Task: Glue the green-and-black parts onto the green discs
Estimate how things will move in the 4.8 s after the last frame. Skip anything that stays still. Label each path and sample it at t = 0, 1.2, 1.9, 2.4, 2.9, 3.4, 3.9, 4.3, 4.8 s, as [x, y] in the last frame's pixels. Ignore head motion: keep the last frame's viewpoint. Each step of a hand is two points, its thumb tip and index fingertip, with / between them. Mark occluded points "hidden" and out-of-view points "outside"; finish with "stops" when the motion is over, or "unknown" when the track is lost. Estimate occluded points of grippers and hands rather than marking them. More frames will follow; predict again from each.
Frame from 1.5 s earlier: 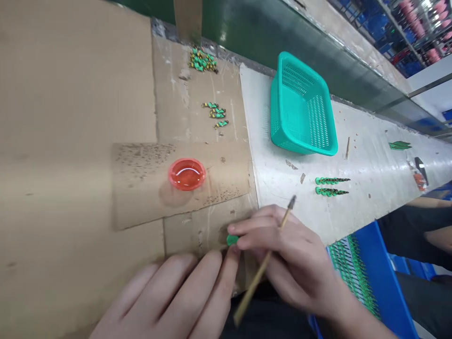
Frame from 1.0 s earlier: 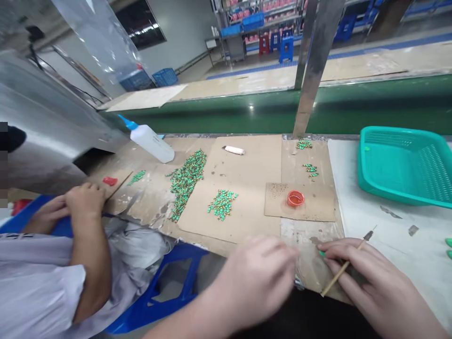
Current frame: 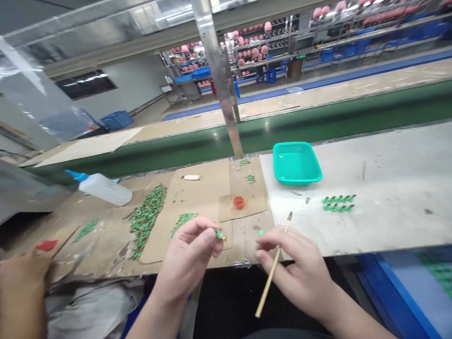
wooden glue applicator stick: [274, 264] [298, 221] [289, 212] [289, 214] [291, 222] [278, 200] [277, 198] [276, 196] [269, 200]
small green-and-black part: [220, 234] [255, 233] [261, 228] [261, 229] stops
left hand: [214, 226]/[214, 231] [254, 229]/[250, 235] [256, 231]/[259, 228] [258, 232]/[260, 229] [259, 236]/[264, 231] [257, 236]/[263, 229] [258, 235]/[264, 228] [258, 236]/[265, 227] [260, 237]/[267, 225]
right hand: [262, 248]/[260, 247] [298, 223]/[285, 212] [283, 222]/[279, 219] [283, 222]/[278, 220] [286, 226]/[281, 226] [272, 213]/[272, 216] unknown

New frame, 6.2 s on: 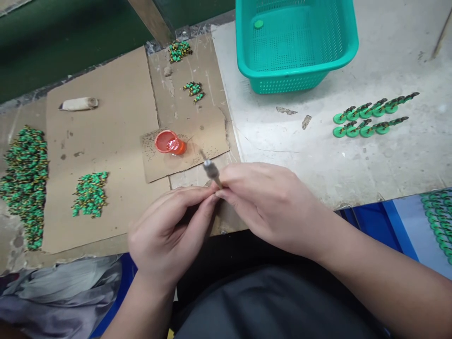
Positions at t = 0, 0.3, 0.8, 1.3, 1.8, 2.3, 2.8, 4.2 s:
wooden glue applicator stick: [214, 175] [193, 198] [283, 152] [275, 165] [273, 169] [270, 168] [372, 255] [422, 314]
green disc: hidden hidden [207, 221] [156, 301] outside outside hidden hidden
left hand: [210, 201]/[217, 196] [209, 200]/[217, 197] [196, 209]/[193, 218] unknown
right hand: [226, 193]/[212, 207] [226, 195]/[211, 211] [253, 176]/[255, 181] [246, 183]/[252, 186] [244, 187]/[250, 187] [247, 182]/[252, 186] [335, 279]/[325, 282] unknown

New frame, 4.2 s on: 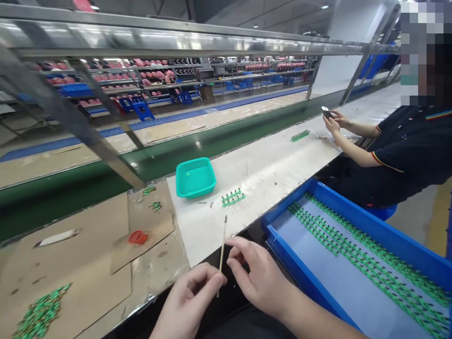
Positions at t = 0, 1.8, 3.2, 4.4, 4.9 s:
wooden glue applicator stick: [222, 254] [208, 171] hidden [193, 165] [191, 169]
teal plastic basket: [196, 178] [193, 183] hidden [192, 188] [193, 186]
right hand: [229, 263]/[219, 248] [199, 171]/[205, 168] unknown

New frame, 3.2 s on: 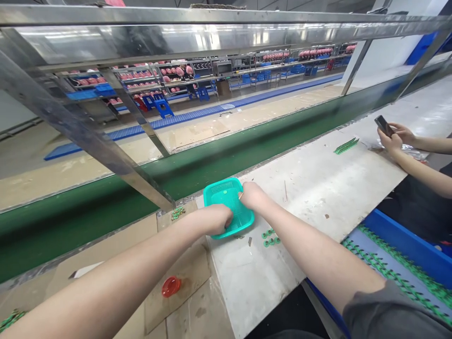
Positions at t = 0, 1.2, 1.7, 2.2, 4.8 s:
wooden glue applicator stick: hidden [228, 183] [225, 187] [222, 191] outside
left hand: [230, 234]/[225, 228] [227, 234]/[221, 229] [222, 236]/[223, 239] [226, 230]/[227, 237] unknown

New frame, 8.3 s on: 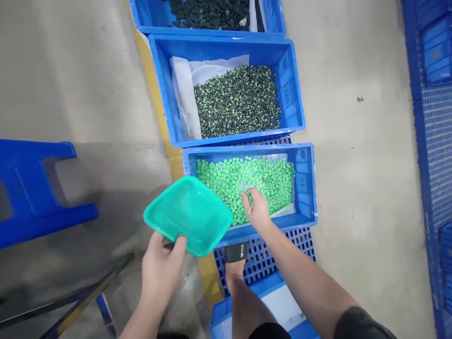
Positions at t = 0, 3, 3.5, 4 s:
teal plastic basket: [188, 215] hidden [215, 210] [222, 214]
handful of green discs: hidden [181, 218] [210, 205] [217, 207]
right hand: [233, 199]/[237, 194] [219, 207]/[223, 205] [218, 220]/[205, 206] [229, 227]/[211, 217]

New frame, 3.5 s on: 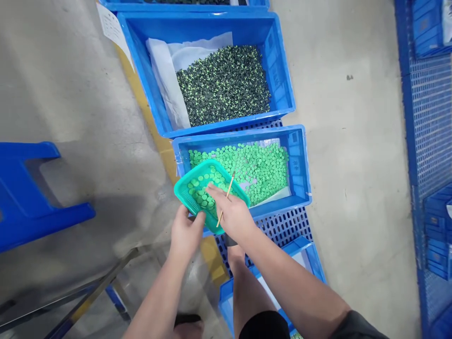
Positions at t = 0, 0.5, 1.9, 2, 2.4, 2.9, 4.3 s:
wooden glue applicator stick: [226, 200] [230, 200] [281, 205] [281, 204] [275, 203] [266, 199] hidden
teal plastic basket: [210, 195] [218, 199] [256, 213] [256, 212] [252, 209] [242, 199] hidden
handful of green discs: [205, 191] [212, 193] [253, 209] [253, 206] [249, 204] [242, 187] hidden
handful of green discs: hidden hidden [215, 197] [215, 197] [220, 206] [244, 197] hidden
left hand: [204, 212]/[202, 205] [210, 214]/[207, 207] [225, 210]/[221, 198] [225, 211]/[222, 200] [227, 210]/[222, 206] [249, 195]/[248, 193] unknown
right hand: [214, 204]/[200, 191] [226, 210]/[207, 201] [266, 201]/[271, 209] [266, 200]/[270, 207] [261, 199]/[265, 203] [253, 194]/[256, 197] unknown

